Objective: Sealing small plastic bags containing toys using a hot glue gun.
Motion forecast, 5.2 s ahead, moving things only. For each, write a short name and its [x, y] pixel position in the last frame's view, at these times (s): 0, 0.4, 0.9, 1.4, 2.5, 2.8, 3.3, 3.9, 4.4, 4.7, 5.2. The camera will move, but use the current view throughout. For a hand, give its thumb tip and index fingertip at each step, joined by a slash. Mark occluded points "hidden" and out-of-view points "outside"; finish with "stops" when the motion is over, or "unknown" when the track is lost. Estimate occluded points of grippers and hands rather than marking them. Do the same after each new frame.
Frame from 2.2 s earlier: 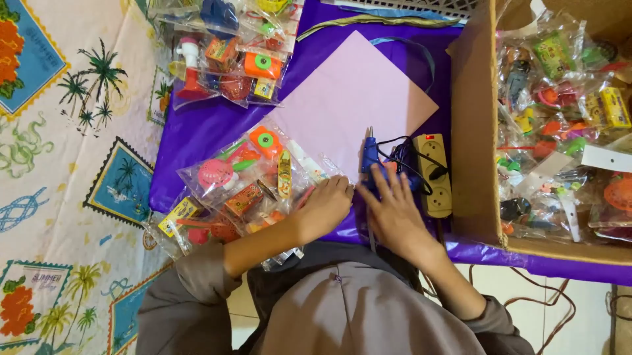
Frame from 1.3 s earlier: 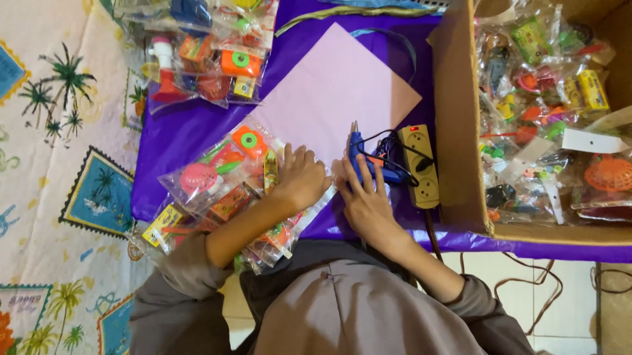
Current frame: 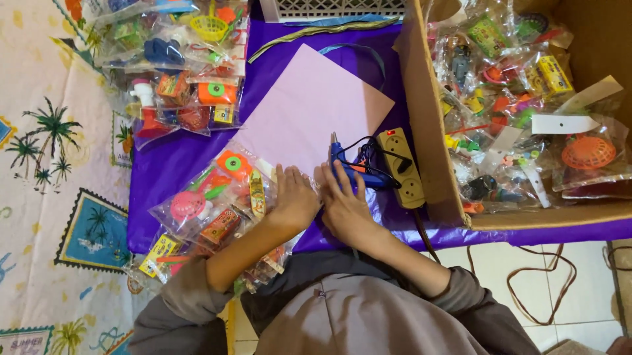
clear bag with yellow striped toy: hidden hidden hidden hidden hidden hidden [461, 153] [461, 153] [454, 124] [457, 116] [476, 134]
left hand: [314, 193]/[303, 177] [312, 194]/[303, 177] [319, 203]/[306, 182] [311, 204]/[306, 186] [351, 211]/[347, 180] [398, 203]/[420, 150] [440, 206]/[465, 152] [432, 225]/[447, 195] [433, 227]/[451, 198] [432, 229]/[453, 200] [442, 218]/[473, 184]
right hand: [331, 211]/[324, 184] [329, 211]/[316, 179] [328, 212]/[315, 185] [325, 211]/[315, 189] [368, 235]/[358, 200] [427, 215]/[426, 179] [529, 169]/[522, 162] [478, 190]/[457, 170] [473, 168]/[475, 168] [458, 164]/[459, 156] [477, 142]/[475, 139]

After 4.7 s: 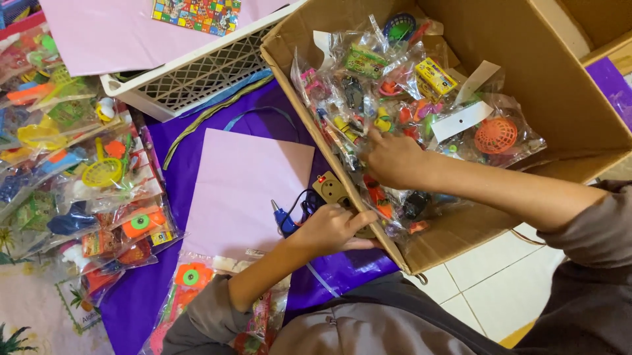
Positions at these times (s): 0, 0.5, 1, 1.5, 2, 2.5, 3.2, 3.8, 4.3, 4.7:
clear bag with yellow striped toy: [348, 131] [352, 162] [290, 268] [224, 325] [256, 296] [253, 303] [231, 338] [189, 343] [185, 311] [185, 284]
left hand: [373, 243]/[377, 210] [364, 243]/[374, 204] [301, 261]/[328, 256] [247, 301]/[261, 298] [284, 297]/[283, 289] [279, 301]/[270, 287] [225, 319]/[220, 306] [173, 307]/[180, 299] [169, 270]/[179, 262] [165, 244]/[166, 246]
right hand: [372, 170]/[372, 160] [363, 161]/[363, 156] [345, 239]/[318, 235] [258, 306]/[239, 306] [274, 288]/[261, 258] [279, 307]/[258, 276] [269, 331]/[242, 276] [263, 279]/[246, 268] [293, 253]/[258, 240] [294, 237]/[267, 223]

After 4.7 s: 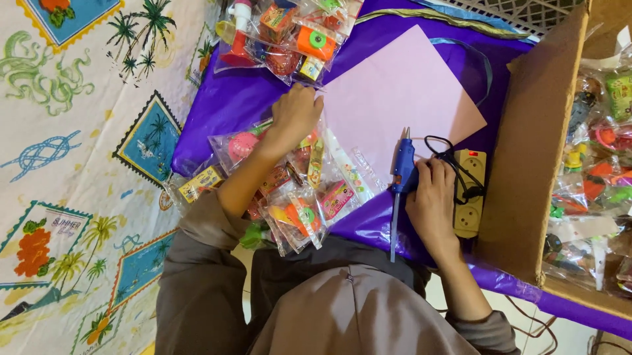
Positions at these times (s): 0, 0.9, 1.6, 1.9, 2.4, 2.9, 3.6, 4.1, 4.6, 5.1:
blue hot glue gun: [404, 165] [391, 169] [378, 152] [374, 150] [373, 150] [368, 149] stops
clear bag with yellow striped toy: [305, 144] [299, 148] [292, 133] [314, 166] [319, 176] stops
left hand: [319, 100]/[311, 103] [312, 104]/[310, 108] [289, 95]/[293, 83] [318, 129]/[329, 126] [325, 140]/[333, 134] stops
right hand: [417, 192]/[416, 162] [379, 184]/[380, 175] [363, 161]/[363, 146] [360, 161]/[364, 156] [362, 161]/[367, 163] [357, 159]/[366, 162] [354, 157]/[365, 158] [355, 158]/[367, 162] [354, 158]/[367, 164] [355, 158]/[367, 167]

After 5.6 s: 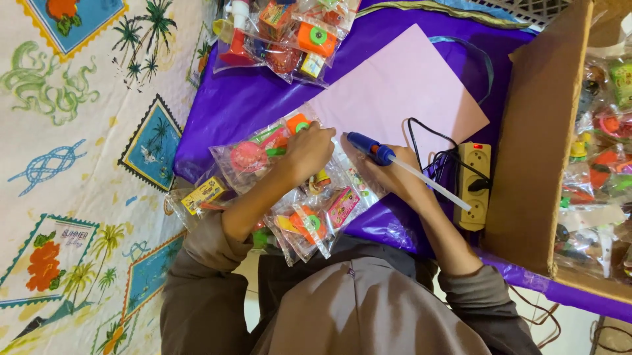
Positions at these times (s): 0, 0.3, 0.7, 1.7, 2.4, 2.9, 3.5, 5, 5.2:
blue hot glue gun: [370, 149] [368, 144] [359, 125] [379, 137] [370, 143] [370, 142] [371, 139] [373, 143] [373, 144]
clear bag with yellow striped toy: [321, 176] [320, 176] [321, 176] [339, 163] [339, 164] [340, 162] [345, 163] [344, 164] [336, 157]
left hand: [326, 142]/[334, 136] [326, 143]/[335, 136] [329, 143]/[333, 138] [329, 132]/[337, 123] [324, 137]/[332, 128] [330, 136]/[332, 133] [341, 141]/[333, 137] [338, 147]/[335, 133] [327, 122]/[324, 125]
right hand: [359, 161]/[375, 166] [353, 157]/[371, 160] [358, 145]/[382, 140] [361, 161]/[368, 152] [358, 162]/[365, 155] [356, 160]/[364, 154] [361, 157]/[367, 153] [363, 162]/[366, 155] [363, 164]/[366, 157]

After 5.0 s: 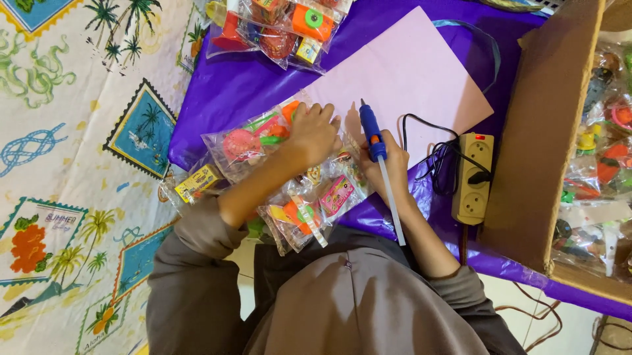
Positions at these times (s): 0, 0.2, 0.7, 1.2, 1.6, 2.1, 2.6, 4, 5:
blue hot glue gun: [372, 133] [372, 135] [373, 133] [382, 132] [385, 125] [387, 153] [374, 149] [373, 152] [366, 135]
clear bag with yellow striped toy: [342, 155] [334, 148] [342, 152] [350, 156] [349, 156] [321, 143] [318, 138] [318, 142] [316, 143]
left hand: [337, 137]/[334, 123] [326, 112]/[323, 115] [341, 137]/[339, 137] [359, 160]/[342, 128] [353, 160]/[344, 130] [347, 129]/[336, 135] [345, 116]/[333, 130] [345, 120]/[333, 135] [342, 122]/[331, 135]
right hand: [361, 153]/[364, 146] [362, 155]/[365, 148] [361, 152]/[364, 146] [363, 152]/[363, 146] [356, 143]/[359, 137] [379, 166]/[385, 165] [363, 159]/[375, 164] [362, 160]/[378, 173] [357, 152]/[379, 153]

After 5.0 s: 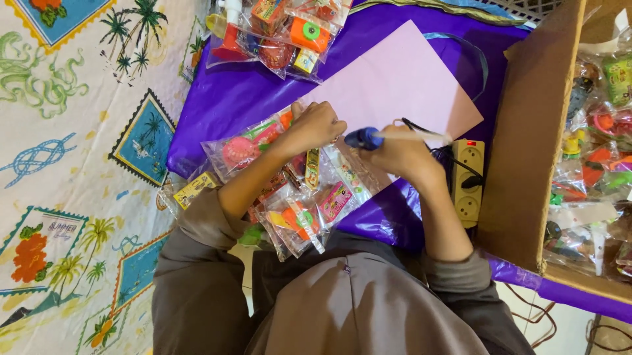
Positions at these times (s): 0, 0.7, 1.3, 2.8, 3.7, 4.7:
blue hot glue gun: [363, 139] [406, 132] [412, 136] [376, 157] stops
clear bag with yellow striped toy: [314, 147] [328, 159] [341, 162] [320, 154] [320, 160] [319, 161]
left hand: [340, 126]/[329, 139] [351, 152]/[336, 144] [348, 165]/[339, 135] [345, 130]/[336, 128] stops
right hand: [355, 156]/[377, 156] [392, 148]/[404, 146] [392, 147]/[387, 156] [366, 168]/[380, 161] [365, 169]/[382, 165] [365, 171]/[382, 168]

